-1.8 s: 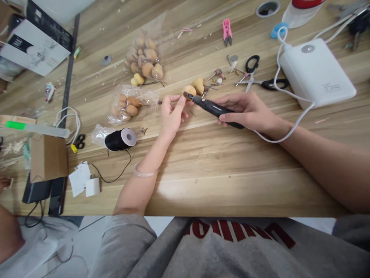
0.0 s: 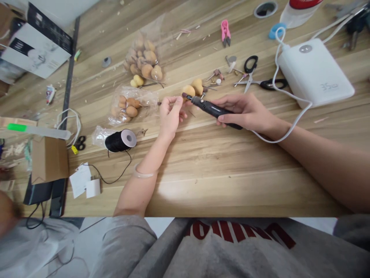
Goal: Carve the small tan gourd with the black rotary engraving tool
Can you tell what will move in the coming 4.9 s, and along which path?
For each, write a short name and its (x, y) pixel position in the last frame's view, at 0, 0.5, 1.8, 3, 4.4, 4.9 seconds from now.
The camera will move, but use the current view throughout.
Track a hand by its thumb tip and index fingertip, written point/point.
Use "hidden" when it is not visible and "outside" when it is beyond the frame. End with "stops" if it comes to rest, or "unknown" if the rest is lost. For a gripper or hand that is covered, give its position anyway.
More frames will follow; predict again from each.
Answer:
small tan gourd: (188, 93) (188, 94) (187, 94) (187, 94) (195, 119) (194, 115)
black rotary engraving tool: (213, 110) (215, 107) (215, 106) (215, 105) (219, 97) (219, 97)
left hand: (182, 93)/(179, 100) (183, 92)/(180, 98) (183, 92)/(179, 101) (181, 93)/(178, 101) (213, 124)/(198, 106) (209, 123)/(195, 111)
right hand: (216, 121)/(209, 107) (216, 119)/(210, 104) (216, 119)/(211, 103) (216, 120)/(211, 103) (219, 110)/(218, 95) (219, 110)/(217, 94)

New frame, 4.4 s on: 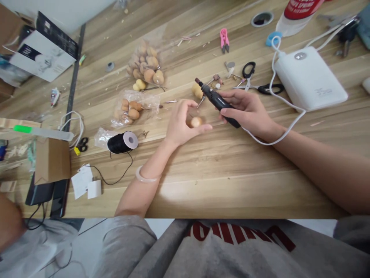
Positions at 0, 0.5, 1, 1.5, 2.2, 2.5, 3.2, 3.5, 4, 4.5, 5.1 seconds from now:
small tan gourd: (195, 122) (194, 118) (179, 107) (177, 106) (180, 108) (178, 108) (179, 105) (179, 105) (180, 105) (179, 106) (181, 108)
black rotary engraving tool: (218, 101) (218, 101) (217, 103) (217, 106) (216, 106) (217, 107) (216, 107) (216, 108) (214, 111) (211, 116) (211, 116)
left hand: (212, 127)/(198, 110) (209, 126)/(195, 114) (172, 93)/(183, 100) (174, 91)/(182, 103) (183, 95)/(183, 98) (180, 93)/(183, 100) (174, 89)/(183, 100) (175, 93)/(182, 97) (173, 92)/(183, 97) (176, 92)/(185, 99) (178, 95)/(186, 99)
right hand: (219, 114)/(217, 99) (219, 113)/(216, 99) (218, 115)/(215, 99) (217, 117)/(214, 100) (216, 119)/(213, 102) (218, 119)/(213, 102) (217, 119)/(213, 103) (217, 120)/(215, 102) (215, 127)/(209, 104) (214, 131)/(205, 111) (215, 132)/(205, 110)

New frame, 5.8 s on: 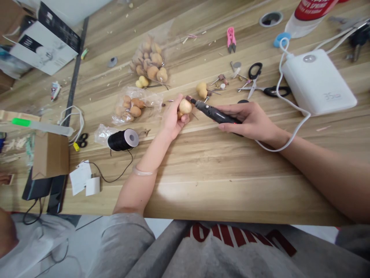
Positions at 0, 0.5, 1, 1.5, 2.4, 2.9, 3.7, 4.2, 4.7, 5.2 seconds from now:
black rotary engraving tool: (215, 114) (215, 115) (213, 116) (213, 117) (211, 121) (214, 118) (223, 106) (218, 106) (217, 107) (216, 109)
left hand: (182, 93)/(191, 99) (178, 88)/(189, 97) (179, 87)/(189, 99) (182, 89)/(187, 101) (183, 92)/(189, 102) (184, 92)/(187, 102) (183, 93)/(184, 105) (182, 95)/(183, 105) (181, 94)/(182, 105) (178, 89)/(186, 96)
right hand: (219, 131)/(210, 109) (219, 133)/(210, 110) (218, 133)/(209, 111) (219, 133)/(209, 112) (218, 136)/(208, 114) (219, 134)/(209, 112) (234, 122)/(215, 94) (226, 129)/(213, 95) (224, 130)/(211, 96) (223, 132)/(210, 100)

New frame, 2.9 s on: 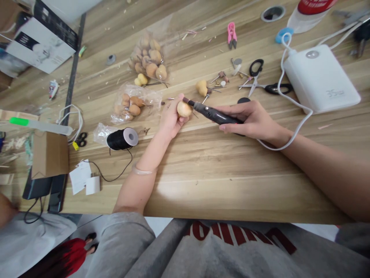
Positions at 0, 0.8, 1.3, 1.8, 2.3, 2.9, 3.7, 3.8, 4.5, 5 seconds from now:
small tan gourd: (184, 109) (183, 107) (183, 106) (183, 107) (183, 102) (183, 101) (182, 107) stops
black rotary engraving tool: (214, 116) (223, 103) (218, 104) (217, 105) (216, 106) (216, 105) (222, 111) (222, 116) (219, 121) (219, 121)
left hand: (184, 90)/(186, 100) (182, 90)/(183, 103) (182, 93)/(183, 103) (181, 92)/(182, 103) (177, 87)/(186, 93) (187, 93)/(184, 93) (201, 107)/(187, 100) (202, 110)/(187, 102) stops
right hand: (219, 132)/(209, 110) (234, 120)/(215, 91) (226, 127)/(213, 92) (224, 128)/(211, 93) (224, 130)/(210, 98) (221, 127)/(211, 96) (228, 121)/(214, 107) (226, 122)/(213, 109) (222, 127)/(212, 117) (223, 128)/(213, 118)

